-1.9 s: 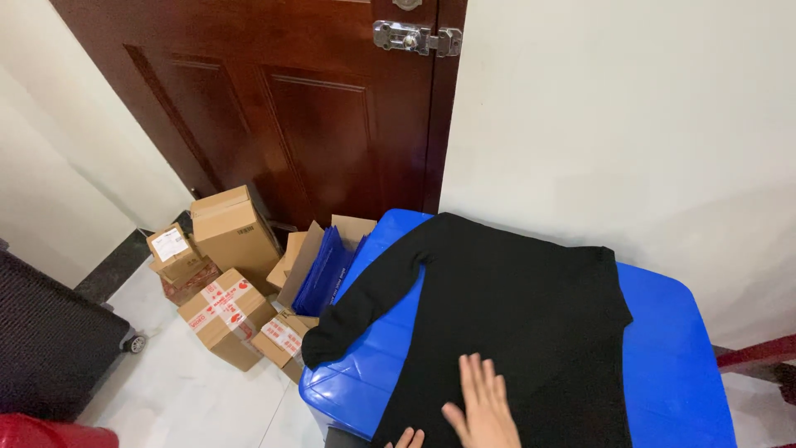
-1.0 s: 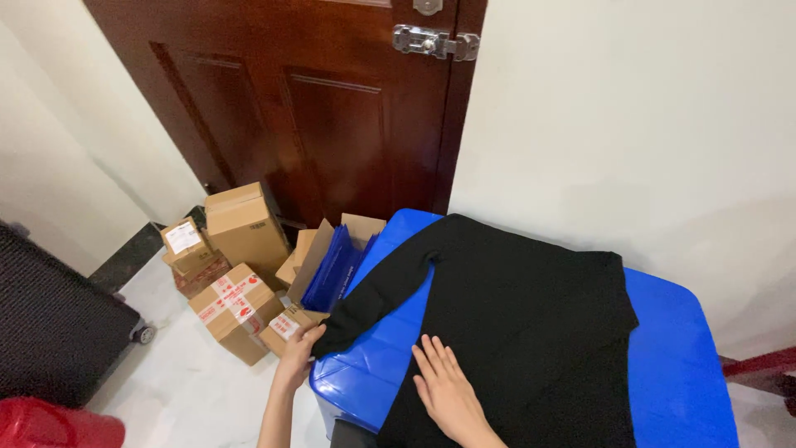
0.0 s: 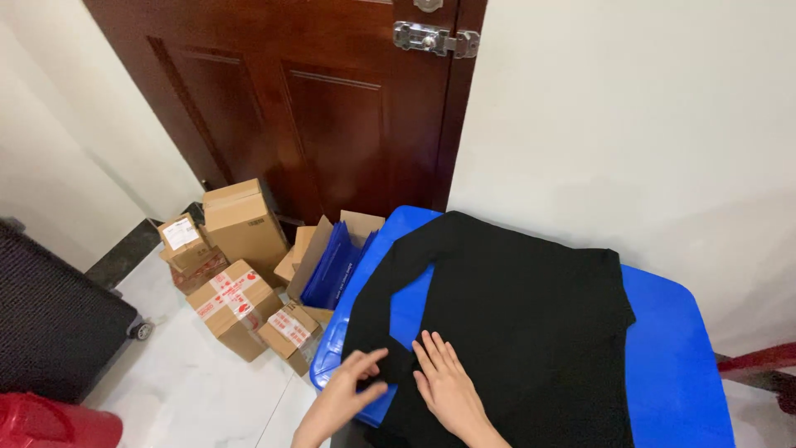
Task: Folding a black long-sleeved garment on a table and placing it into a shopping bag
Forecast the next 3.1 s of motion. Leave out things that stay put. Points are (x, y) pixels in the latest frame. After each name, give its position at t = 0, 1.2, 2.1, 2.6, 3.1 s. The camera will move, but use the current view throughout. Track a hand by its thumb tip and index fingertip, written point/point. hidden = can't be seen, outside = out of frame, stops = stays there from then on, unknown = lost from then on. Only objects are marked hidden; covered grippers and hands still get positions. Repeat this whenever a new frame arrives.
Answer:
left hand: (379, 383)/(387, 347) (243, 203)/(226, 200) unknown
right hand: (415, 373)/(413, 343) (439, 297)/(438, 277) (469, 267)/(461, 270) (466, 246)/(470, 249) (488, 263)/(490, 257)

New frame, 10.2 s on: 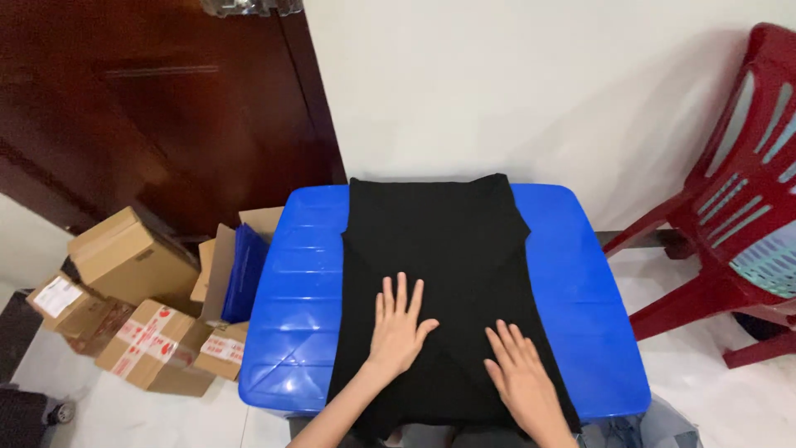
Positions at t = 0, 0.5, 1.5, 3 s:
left hand: (436, 321)/(420, 281) (384, 317)/(377, 288) (361, 313)/(369, 307) (436, 305)/(446, 300)
right hand: (486, 364)/(488, 330) (515, 327)/(506, 316) (543, 305)/(547, 288) (533, 392)/(564, 366)

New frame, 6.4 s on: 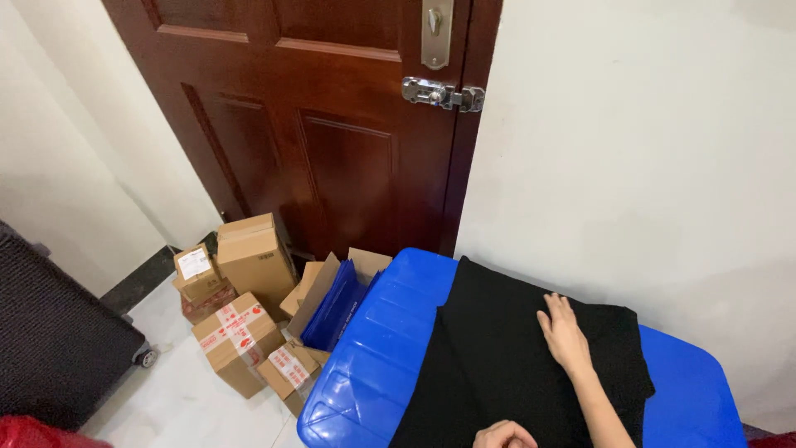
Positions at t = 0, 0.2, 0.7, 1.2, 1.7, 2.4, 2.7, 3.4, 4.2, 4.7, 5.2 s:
left hand: (529, 438)/(533, 446) (514, 435)/(532, 443) (432, 368)/(438, 352) (436, 349)/(442, 334) (436, 348)/(445, 339) (463, 286)/(477, 279) (472, 273)/(485, 265) (500, 300)/(503, 281) (481, 392)/(462, 350) stops
right hand: (539, 313)/(546, 295) (532, 324)/(539, 301) (541, 336)/(544, 318) (539, 333)/(542, 320) (540, 333)/(543, 317) (538, 333)/(540, 315) (536, 332)/(539, 314) (537, 334)/(539, 315) (543, 333)/(544, 318) (601, 392)/(606, 372) (589, 431)/(598, 404)

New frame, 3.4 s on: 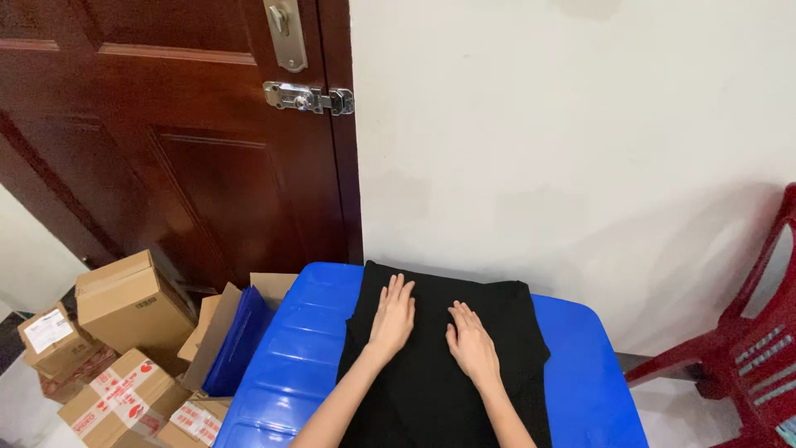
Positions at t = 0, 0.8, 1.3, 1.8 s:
left hand: (411, 301)/(412, 282) (404, 401)/(379, 364) (404, 411)/(382, 375) (402, 405)/(380, 370)
right hand: (450, 326)/(450, 308) (456, 324)/(455, 309) (510, 369)/(513, 348) (502, 412)/(507, 383)

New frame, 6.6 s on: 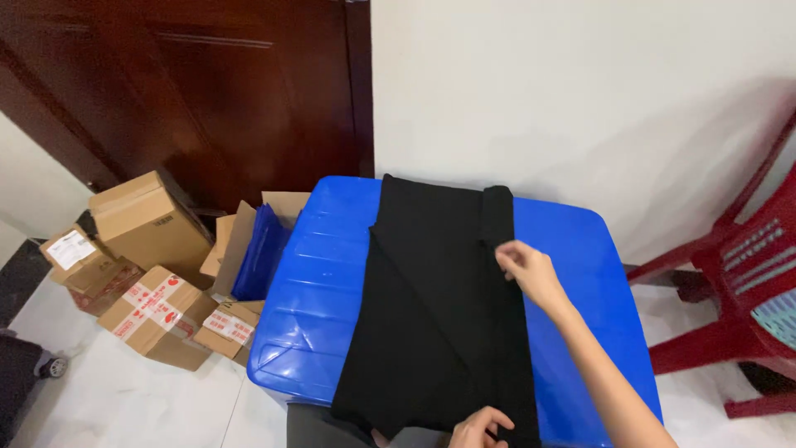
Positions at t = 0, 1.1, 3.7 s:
black long-sleeved garment: (442, 302) (441, 305) (467, 278)
left hand: (502, 446)/(509, 427) outside/(520, 443) unknown

